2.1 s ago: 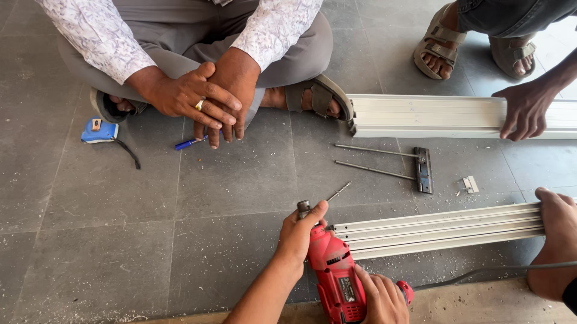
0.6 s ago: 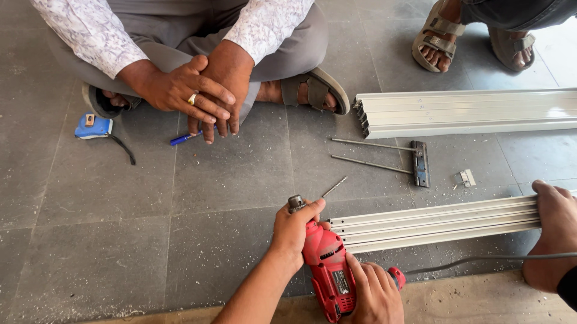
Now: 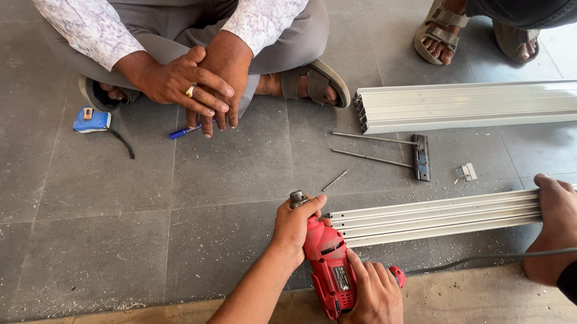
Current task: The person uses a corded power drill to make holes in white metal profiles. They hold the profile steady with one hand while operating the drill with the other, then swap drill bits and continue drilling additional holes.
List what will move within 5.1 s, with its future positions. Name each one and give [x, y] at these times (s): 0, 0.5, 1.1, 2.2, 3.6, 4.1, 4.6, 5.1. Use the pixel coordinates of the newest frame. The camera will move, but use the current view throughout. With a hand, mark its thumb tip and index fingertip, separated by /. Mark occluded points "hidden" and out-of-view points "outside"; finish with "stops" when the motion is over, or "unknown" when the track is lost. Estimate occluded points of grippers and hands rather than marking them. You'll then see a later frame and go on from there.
left hand: [322, 198]/[315, 206] [321, 198]/[315, 206] [321, 199]/[313, 207] [280, 180]/[290, 164] [282, 188]/[294, 178] [281, 188]/[291, 178] [282, 188]/[290, 182] [320, 201]/[319, 221]
right hand: [348, 297]/[355, 246] [345, 296]/[354, 248] [342, 296]/[353, 249] [340, 296]/[360, 259] stops

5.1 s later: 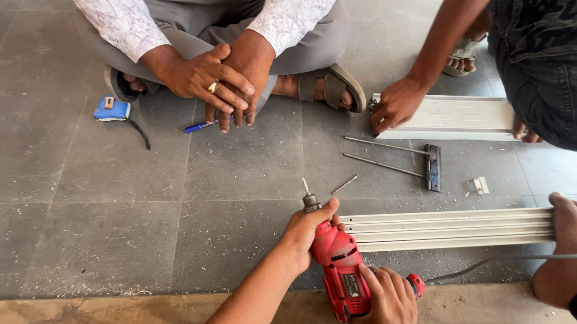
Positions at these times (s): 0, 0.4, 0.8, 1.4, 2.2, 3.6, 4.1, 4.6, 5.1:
red corded power drill: [343, 265] [341, 257] [344, 265] [349, 272] [462, 245] [396, 241] [385, 236] stops
left hand: [334, 202]/[332, 221] [322, 194]/[317, 205] [323, 202]/[318, 213] [320, 210]/[315, 220] [330, 224]/[326, 222] [347, 221]/[348, 217] [367, 258]/[374, 214] stops
right hand: [354, 300]/[365, 262] [374, 281]/[378, 251] [382, 287]/[384, 264] [388, 295]/[389, 270] [484, 282]/[447, 209] [398, 268]/[394, 221] [379, 268]/[379, 225] [385, 264]/[382, 221] [386, 269]/[381, 222]

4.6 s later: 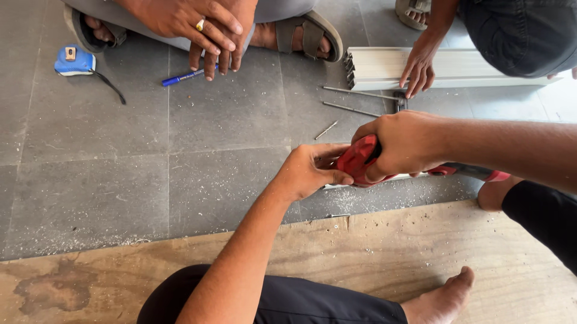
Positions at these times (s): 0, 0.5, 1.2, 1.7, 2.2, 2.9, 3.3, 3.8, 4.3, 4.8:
red corded power drill: [368, 162] [367, 165] [366, 165] [366, 166] [363, 166] [364, 164] [367, 164] [382, 144] [378, 147] [373, 150]
left hand: [350, 185]/[352, 149] [351, 187]/[353, 150] [351, 188]/[353, 151] [352, 187]/[352, 152] [352, 188]/[352, 152] [353, 188]/[351, 153] [356, 189]/[353, 153] [360, 163]/[356, 130] [355, 168]/[353, 139] [351, 169]/[351, 142]
right hand: [370, 183]/[362, 152] [370, 188]/[361, 153] [374, 187]/[363, 150] [376, 188]/[364, 150] [372, 191]/[363, 150] [373, 189]/[362, 152] [373, 190]/[362, 153] [392, 163]/[375, 126] [386, 165]/[371, 132] [378, 167]/[369, 137]

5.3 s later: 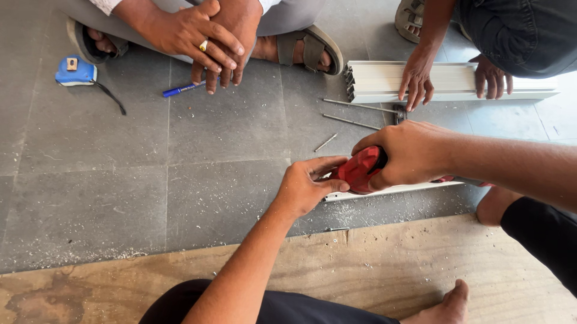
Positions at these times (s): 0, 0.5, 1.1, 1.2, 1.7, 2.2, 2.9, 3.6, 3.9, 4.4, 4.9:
red corded power drill: [367, 170] [365, 171] [368, 166] [369, 167] [391, 158] [426, 278] [433, 279] stops
bundle of long white metal profiles: [415, 187] [415, 187] [415, 187] [415, 187] [415, 187] [415, 187] [522, 170] [478, 176] [490, 174] [496, 168] [482, 169]
left hand: [349, 190]/[346, 162] [347, 188]/[344, 159] [348, 186]/[344, 158] [349, 185]/[344, 158] [355, 177]/[349, 147] [332, 188]/[319, 158] [336, 208]/[326, 160] [346, 202]/[328, 187] [348, 198]/[330, 208] [343, 181]/[337, 208] [314, 169]/[295, 199]
right hand: [373, 191]/[362, 155] [376, 191]/[361, 157] [375, 189]/[363, 155] [376, 189]/[362, 153] [395, 184]/[369, 137] [439, 315]/[414, 278] [404, 222]/[404, 193] [378, 203]/[374, 169] [379, 197]/[377, 184] [386, 196]/[373, 172] [390, 207]/[359, 173]

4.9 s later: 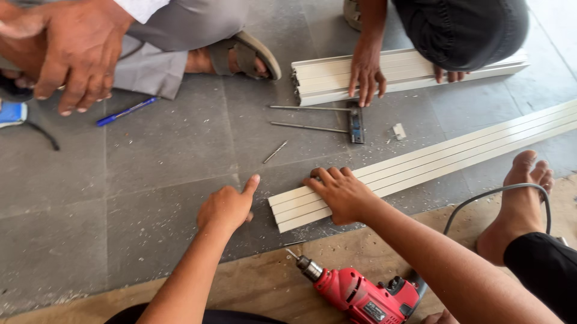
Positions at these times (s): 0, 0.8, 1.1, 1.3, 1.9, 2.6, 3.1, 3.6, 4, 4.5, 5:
red corded power drill: [362, 298] [362, 298] [362, 298] [362, 298] [362, 298] [362, 298] [362, 298] [355, 302] [364, 300] [349, 278] [354, 235]
bundle of long white metal profiles: [424, 165] [406, 161] [406, 168] [406, 168] [408, 167] [403, 161] [404, 162] [412, 167] [415, 165] [416, 168] [408, 166]
left hand: [256, 181]/[243, 213] [273, 208]/[270, 200] [229, 182]/[229, 180] [167, 173]/[163, 163] [292, 230]/[262, 195] [288, 215]/[258, 184] [290, 221]/[261, 180] [290, 223]/[263, 181] [286, 223]/[265, 177] stops
right hand: [341, 213]/[306, 179] [359, 173]/[368, 141] [273, 218]/[281, 181] [193, 258]/[194, 220] [339, 214]/[334, 160] [327, 207]/[325, 158] [374, 293]/[339, 266] [386, 306]/[359, 291] [401, 317]/[364, 277] [367, 290]/[345, 227] [374, 238]/[359, 188]

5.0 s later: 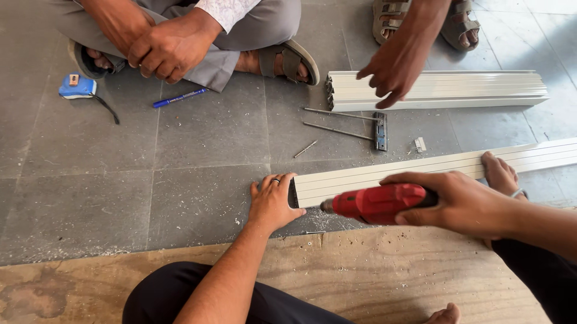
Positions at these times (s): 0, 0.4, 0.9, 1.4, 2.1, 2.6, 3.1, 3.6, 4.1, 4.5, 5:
red corded power drill: [383, 204] [367, 193] [369, 191] [377, 189] [383, 187] [377, 187] [342, 191] [314, 202] [323, 188] [325, 185] [321, 183]
bundle of long white metal profiles: [428, 167] [425, 162] [431, 161] [434, 161] [437, 160] [436, 159] [441, 162] [453, 158] stops
left hand: [304, 216]/[293, 174] [304, 217]/[293, 175] [304, 217]/[293, 175] [304, 216]/[293, 175] [305, 217]/[293, 176] [304, 217]/[293, 175] [305, 217]/[294, 175] [297, 162]/[306, 144] [317, 151]/[333, 141] [321, 152]/[334, 141] [315, 152]/[330, 142]
right hand: [394, 223]/[382, 182] [377, 210]/[373, 171] [381, 206]/[378, 174] [381, 197]/[384, 171] [386, 185]/[399, 177] [380, 185]/[393, 178] [343, 198]/[356, 177] [315, 204]/[328, 182] [319, 194]/[338, 178] stops

